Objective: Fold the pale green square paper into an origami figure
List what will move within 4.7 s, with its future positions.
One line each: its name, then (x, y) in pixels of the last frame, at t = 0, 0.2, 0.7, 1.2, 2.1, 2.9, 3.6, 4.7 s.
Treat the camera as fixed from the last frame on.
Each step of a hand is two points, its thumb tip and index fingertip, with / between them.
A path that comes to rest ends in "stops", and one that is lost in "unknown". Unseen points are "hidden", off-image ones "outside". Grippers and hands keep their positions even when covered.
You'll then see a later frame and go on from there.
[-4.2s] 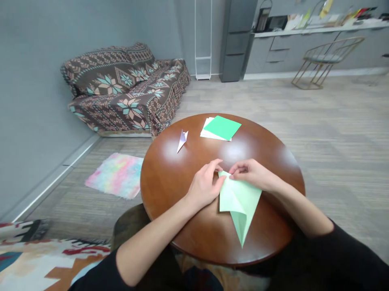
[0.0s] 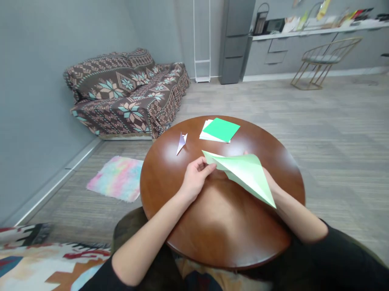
pale green origami paper: (243, 171) (237, 166) (231, 185) (239, 178) (217, 169) (218, 169) (225, 170) (224, 168)
left hand: (217, 165)/(214, 168) (214, 163)/(211, 164) (219, 168)/(214, 160) (225, 177)/(225, 168) (208, 162)/(207, 158) (211, 162)/(211, 157) (217, 166)/(213, 161) (214, 167)/(209, 165)
right hand: (242, 154)/(231, 169) (257, 146)/(237, 163) (236, 171)/(236, 169) (244, 159)/(249, 171) (229, 179)/(219, 178) (229, 179)/(224, 183) (232, 168)/(228, 173) (237, 183)/(236, 189)

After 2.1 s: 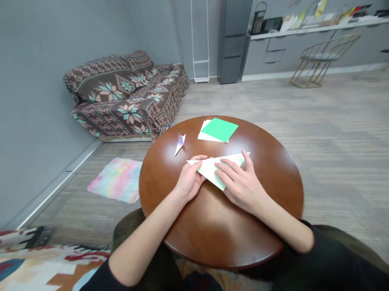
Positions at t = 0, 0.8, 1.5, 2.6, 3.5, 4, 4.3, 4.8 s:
pale green origami paper: (214, 169) (216, 169) (222, 170) (221, 168) (227, 171) (226, 171) stops
left hand: (205, 163)/(205, 158) (208, 162)/(208, 157) (214, 166)/(210, 161) (211, 167)/(206, 165) (218, 186)/(222, 168) (219, 193)/(223, 169) (217, 179)/(223, 170) (215, 179)/(221, 170)
right hand: (227, 179)/(216, 178) (226, 179)/(222, 183) (229, 168)/(226, 172) (234, 183)/(233, 189) (239, 193)/(238, 200) (234, 177)/(237, 179) (233, 173)/(235, 175) (231, 172)/(234, 174)

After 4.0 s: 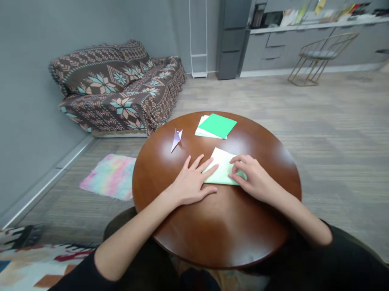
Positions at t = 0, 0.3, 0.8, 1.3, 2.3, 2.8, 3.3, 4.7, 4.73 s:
pale green origami paper: (224, 168) (222, 167) (221, 167) (221, 167) (219, 162) (222, 159) (229, 154) (224, 156) (225, 157)
left hand: (217, 192)/(221, 166) (214, 177)/(221, 167) (213, 177)/(219, 167) (213, 177)/(218, 167) (216, 179)/(213, 157) (211, 166)/(211, 161) (224, 160)/(219, 147) (221, 161)/(223, 151) (220, 160)/(223, 151)
right hand: (232, 174)/(235, 177) (230, 171)/(233, 173) (229, 170)/(232, 171) (230, 170)/(231, 171) (225, 174)/(221, 168) (227, 169)/(230, 172) (230, 165)/(231, 170) (229, 163)/(230, 165) (229, 163)/(230, 166)

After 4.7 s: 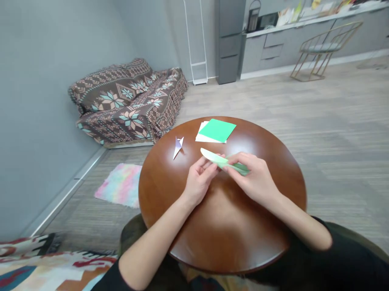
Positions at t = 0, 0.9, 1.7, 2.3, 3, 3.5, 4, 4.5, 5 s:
pale green origami paper: (222, 162) (224, 172) (223, 163) (220, 166) (223, 164) (222, 163) (221, 166) (226, 175) (227, 178)
left hand: (217, 165)/(220, 156) (206, 162)/(202, 162) (198, 160)/(196, 159) (209, 161)/(214, 157) (199, 158)/(211, 152) (218, 169)/(221, 157) (214, 166)/(216, 161) stops
right hand: (227, 168)/(228, 170) (234, 172)/(234, 177) (237, 173)/(230, 177) (229, 173)/(223, 179) (231, 171)/(229, 174) (228, 170)/(227, 173) (224, 167)/(226, 173) (225, 174)/(228, 168) (225, 171)/(227, 180)

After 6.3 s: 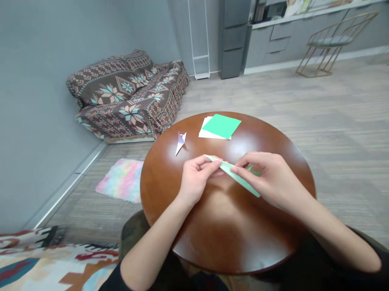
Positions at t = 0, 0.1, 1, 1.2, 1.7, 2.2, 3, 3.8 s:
pale green origami paper: (235, 175) (235, 176) (236, 175) (236, 176) (238, 177) (234, 174) (234, 180) (240, 184)
left hand: (221, 162)/(221, 163) (221, 163)/(221, 163) (214, 158)/(217, 159) (209, 155)/(211, 156) (219, 162)/(217, 164) (217, 164)/(213, 164) (205, 157)/(201, 161) (224, 168)/(223, 170)

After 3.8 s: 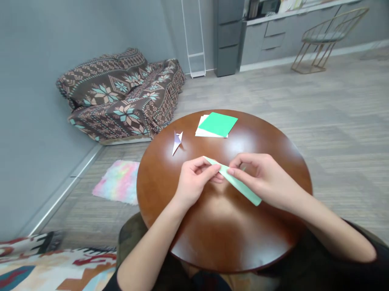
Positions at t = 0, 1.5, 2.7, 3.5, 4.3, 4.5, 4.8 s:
pale green origami paper: (238, 183) (234, 184) (238, 190) (246, 199) (234, 188) stops
left hand: (221, 167)/(221, 169) (216, 163)/(209, 174) (204, 157)/(208, 163) (219, 166)/(212, 174) (217, 162)/(208, 175) (217, 163)/(209, 177) (217, 164)/(209, 171)
right hand: (230, 170)/(231, 178) (229, 173)/(231, 180) (221, 177)/(225, 185) (216, 177)/(223, 180) (214, 179)/(219, 181) (217, 180)/(221, 182) (218, 178)/(221, 182)

